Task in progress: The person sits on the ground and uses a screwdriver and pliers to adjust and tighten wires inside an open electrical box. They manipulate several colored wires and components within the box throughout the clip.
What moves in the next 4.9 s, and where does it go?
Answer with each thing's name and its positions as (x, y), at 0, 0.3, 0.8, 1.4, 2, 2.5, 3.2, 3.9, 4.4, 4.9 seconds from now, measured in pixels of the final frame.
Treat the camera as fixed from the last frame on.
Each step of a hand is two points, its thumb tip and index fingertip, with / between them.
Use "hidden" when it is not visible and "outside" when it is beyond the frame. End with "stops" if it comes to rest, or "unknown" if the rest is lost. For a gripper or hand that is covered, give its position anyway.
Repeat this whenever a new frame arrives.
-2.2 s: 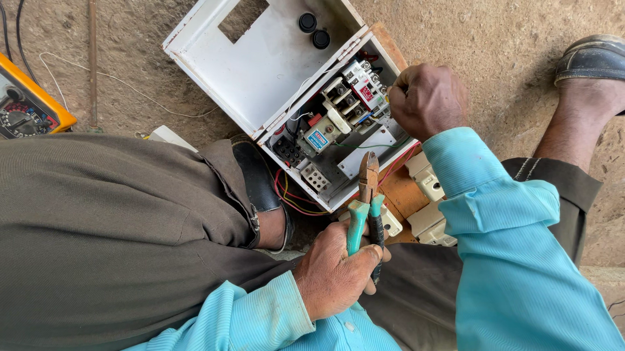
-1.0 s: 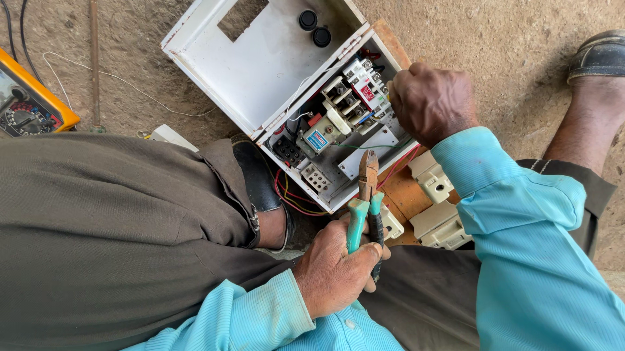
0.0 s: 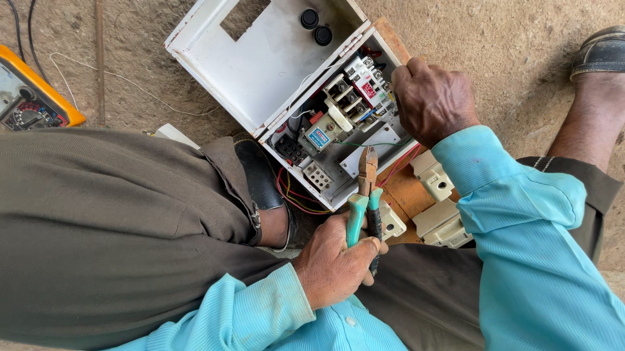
pliers with teal handles: (365, 198) (365, 192) (363, 180) (405, 126) (398, 115) (395, 112) (396, 114) (394, 113) (394, 115) (429, 115)
left hand: (376, 243)/(377, 244) (375, 236)/(372, 230) (366, 220)/(365, 217) (417, 156)/(431, 150) (406, 134)/(420, 125) (406, 133)/(419, 129) (406, 132)/(425, 124) (402, 127)/(424, 125) (404, 127)/(427, 127) (429, 135)/(433, 150)
right hand: (400, 83)/(414, 87) (398, 81)/(411, 83) (393, 72)/(409, 89) (432, 148)/(439, 129) (422, 143)/(433, 119) (427, 143)/(439, 118) (423, 143)/(434, 117) (411, 145)/(426, 117) (410, 146)/(422, 122) (438, 131)/(439, 117)

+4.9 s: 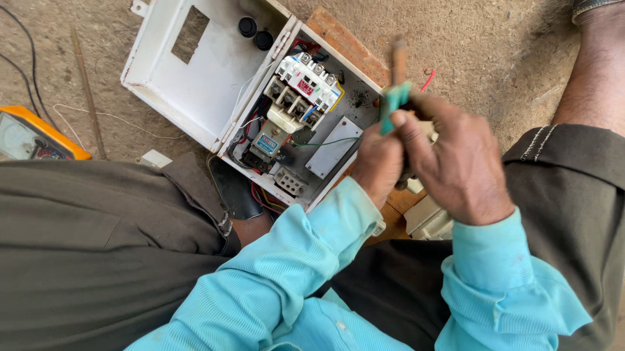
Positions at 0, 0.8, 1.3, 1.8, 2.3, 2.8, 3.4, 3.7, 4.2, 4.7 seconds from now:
pliers with teal handles: (394, 99) (359, 110) (355, 109) (351, 106) (350, 109) (354, 109) (276, 76) (126, 51) (167, 80) (148, 94)
left hand: (404, 121)/(415, 137) (379, 145)/(384, 135) (374, 136)/(386, 137) (361, 118)/(373, 136) (367, 123)/(377, 136) (386, 135)/(386, 146) (305, 162)/(315, 146) (204, 152)/(226, 122) (213, 190)/(240, 162) (186, 222)/(227, 168)
right hand: (393, 117)/(402, 100) (365, 126)/(375, 96) (359, 120)/(367, 100) (358, 116)/(362, 97) (359, 123)/(364, 107) (369, 114)/(375, 102) (366, 105)/(364, 71) (351, 100)/(345, 64) (355, 114)/(348, 76) (358, 78)/(352, 74)

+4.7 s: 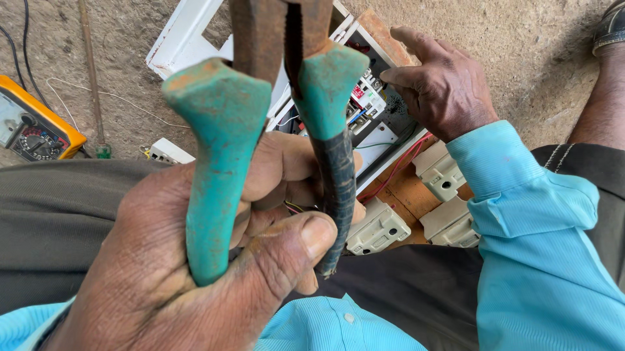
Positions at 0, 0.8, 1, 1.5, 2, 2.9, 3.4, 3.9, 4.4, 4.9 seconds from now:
pliers with teal handles: (271, 98) (285, 98) (281, 99) (151, 150) outside hidden hidden hidden hidden hidden
left hand: (317, 238)/(334, 179) (324, 240)/(340, 165) (330, 234)/(343, 175) (238, 219)/(273, 170) outside (70, 216)/(83, 190) (166, 155)/(175, 138) (182, 203)/(185, 200) (153, 163)/(153, 161) (305, 60)/(325, 56)
right hand: (393, 84)/(386, 80) (387, 80)/(388, 80) (389, 76)/(384, 77) (346, 187)/(347, 164) (319, 194)/(328, 181) (327, 208)/(340, 201) (329, 208)/(339, 185) (336, 220)/(344, 194) (367, 222)/(372, 193) (392, 135)/(395, 101)

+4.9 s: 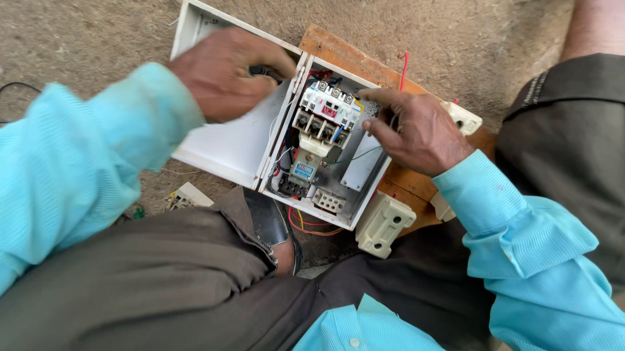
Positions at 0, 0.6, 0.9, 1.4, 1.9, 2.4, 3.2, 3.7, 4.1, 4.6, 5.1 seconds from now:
left hand: (266, 84)/(286, 74) (308, 114)/(332, 96) (306, 112)/(326, 97) (309, 109)/(329, 93) (303, 108)/(330, 92) (303, 103)/(331, 97) (303, 102)/(329, 95) (306, 103)/(328, 95) (310, 101)/(327, 94) (313, 104)/(324, 97) (317, 104)/(335, 93)
right hand: (369, 125)/(364, 93) (351, 147)/(353, 98) (342, 150)/(350, 102) (341, 149)/(350, 101) (341, 147)/(349, 99) (339, 144)/(346, 97) (335, 142)/(345, 98) (333, 142)/(343, 97) (333, 142)/(347, 98) (331, 140)/(340, 97) (329, 141)/(341, 99)

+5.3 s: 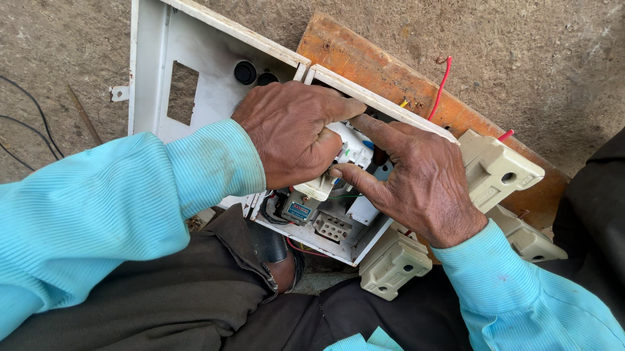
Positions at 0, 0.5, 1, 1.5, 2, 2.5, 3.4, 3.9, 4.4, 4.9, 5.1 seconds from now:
left hand: (331, 134)/(353, 103) (331, 134)/(347, 101) (322, 137)/(350, 104) (316, 133)/(354, 102) (314, 130)/(351, 105) (315, 126)/(355, 107) (312, 124)/(354, 105) (315, 121)/(353, 104) (312, 119)/(350, 106) (316, 120)/(351, 103) (318, 119)/(350, 102)

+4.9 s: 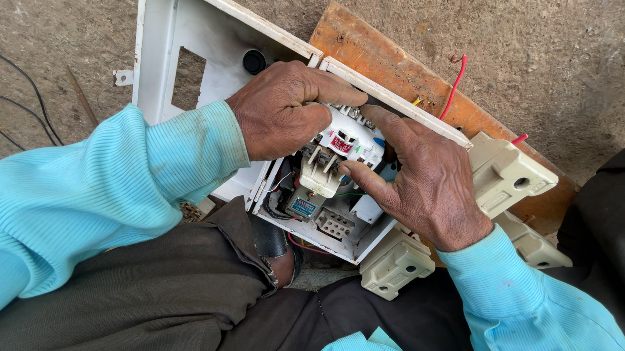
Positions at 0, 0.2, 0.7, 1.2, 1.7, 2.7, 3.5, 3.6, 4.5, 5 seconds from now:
left hand: (324, 115)/(360, 100) (327, 114)/(360, 98) (328, 115)/(361, 99) (332, 115)/(358, 101) (334, 115)/(359, 101) (325, 106)/(342, 110) (325, 111)/(346, 107) (324, 109)/(348, 105) (328, 103)/(354, 94) (326, 106)/(358, 96)
right hand: (343, 171)/(367, 108) (345, 172)/(368, 111) (346, 171)/(369, 112) (343, 170)/(375, 105) (344, 171)/(377, 101) (344, 169)/(375, 101) (343, 171)/(372, 102) (342, 173)/(372, 99) (340, 166)/(368, 103) (342, 170)/(366, 108)

